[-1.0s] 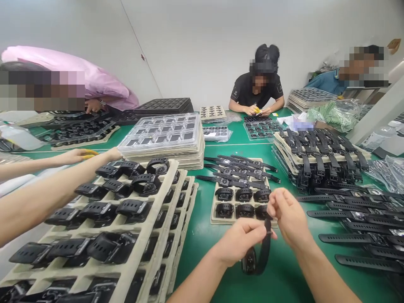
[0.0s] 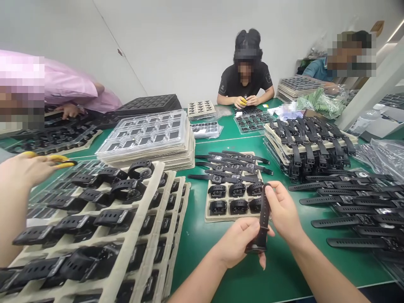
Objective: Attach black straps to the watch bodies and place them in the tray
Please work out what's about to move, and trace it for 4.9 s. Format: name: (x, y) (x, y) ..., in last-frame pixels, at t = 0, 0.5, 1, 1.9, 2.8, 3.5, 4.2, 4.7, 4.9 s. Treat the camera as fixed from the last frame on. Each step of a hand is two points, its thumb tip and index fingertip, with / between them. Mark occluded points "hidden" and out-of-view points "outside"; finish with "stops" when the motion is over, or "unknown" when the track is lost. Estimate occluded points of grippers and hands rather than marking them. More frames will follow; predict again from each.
black smartwatch with strap: (258, 240) (251, 208) (252, 210) (246, 223) (253, 216) (252, 218) (250, 217) (252, 216) (257, 221)
left hand: (261, 221)/(272, 241) (250, 215)/(255, 201) (247, 220)/(255, 211) (238, 211)/(240, 204) (249, 215)/(251, 205) (250, 217)/(252, 207) (249, 216)/(248, 206) (248, 214)/(248, 203) (249, 217)/(253, 209)
right hand: (266, 185)/(264, 192) (248, 204)/(246, 207) (253, 200)/(244, 207) (241, 223)/(234, 206) unknown

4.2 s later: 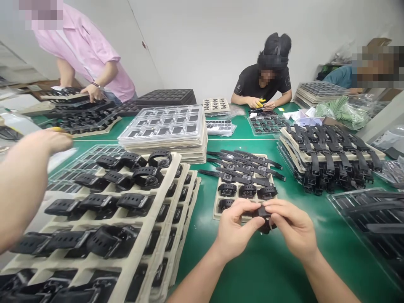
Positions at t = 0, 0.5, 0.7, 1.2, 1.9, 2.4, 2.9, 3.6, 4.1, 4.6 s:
black smartwatch with strap: (264, 220) (266, 220) (272, 225) (273, 223) (276, 226) (276, 230) (275, 228) (264, 175) (263, 178) hidden
left hand: (264, 219)/(262, 209) (262, 217)/(262, 206) (263, 219)/(268, 212) (258, 218)/(262, 224) (262, 227)/(267, 226) (264, 233)/(267, 230) (259, 225)/(263, 230) (264, 227)/(266, 232) (266, 230)/(268, 235) (266, 230)/(267, 236)
right hand: (271, 215)/(264, 212) (267, 212)/(257, 203) (271, 205)/(259, 207) (259, 212)/(262, 213) (263, 225)/(265, 219) (265, 229)/(269, 218) (267, 226)/(264, 212) (262, 171)/(257, 171) (261, 179)/(256, 178) (253, 181)/(256, 180)

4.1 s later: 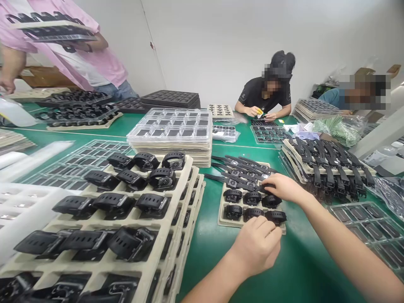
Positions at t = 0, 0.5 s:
right hand: (267, 186)/(261, 185) (258, 188)/(260, 187)

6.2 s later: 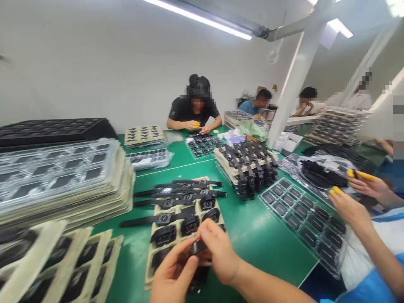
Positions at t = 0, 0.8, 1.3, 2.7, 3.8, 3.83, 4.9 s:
black smartwatch with strap: (201, 255) (194, 271) (198, 271) outside (211, 277) (210, 274) (190, 255)
right hand: (201, 229)/(201, 242) (200, 238)/(196, 236) (200, 234)/(198, 236) (202, 230)/(210, 241) (215, 211)/(218, 220) (216, 212)/(217, 218) (192, 258)/(182, 243)

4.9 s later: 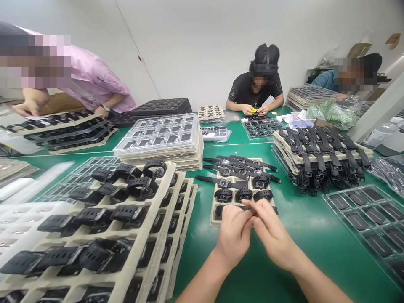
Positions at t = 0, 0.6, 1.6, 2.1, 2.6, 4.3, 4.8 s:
black smartwatch with strap: (250, 214) (254, 221) (254, 216) (257, 212) (260, 218) (258, 210) (262, 216)
left hand: (250, 217)/(258, 214) (243, 209)/(247, 208) (255, 211)/(251, 202) unknown
right hand: (252, 216)/(243, 201) (244, 227)/(239, 213) (258, 205)/(254, 208) (259, 207)/(259, 184) (275, 205)/(266, 206) (251, 203)/(246, 191) (250, 216)/(252, 204)

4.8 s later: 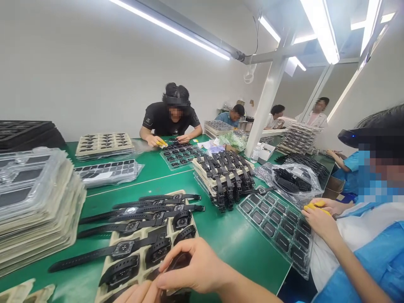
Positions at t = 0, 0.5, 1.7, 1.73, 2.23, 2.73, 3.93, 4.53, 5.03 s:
black smartwatch with strap: (175, 282) (187, 244) (137, 244) (138, 243) (144, 240) (150, 236) stops
black smartwatch with strap: (122, 248) (122, 248) (122, 248) (122, 248) (120, 251) (150, 202) (111, 291) (149, 285) (179, 280)
right hand: outside/(159, 275) (180, 239)/(181, 240) (131, 247)/(134, 242) (126, 248)/(131, 242) (119, 264)/(123, 249) (136, 213)/(144, 201) (131, 244)/(141, 236) outside (186, 239)/(172, 244)

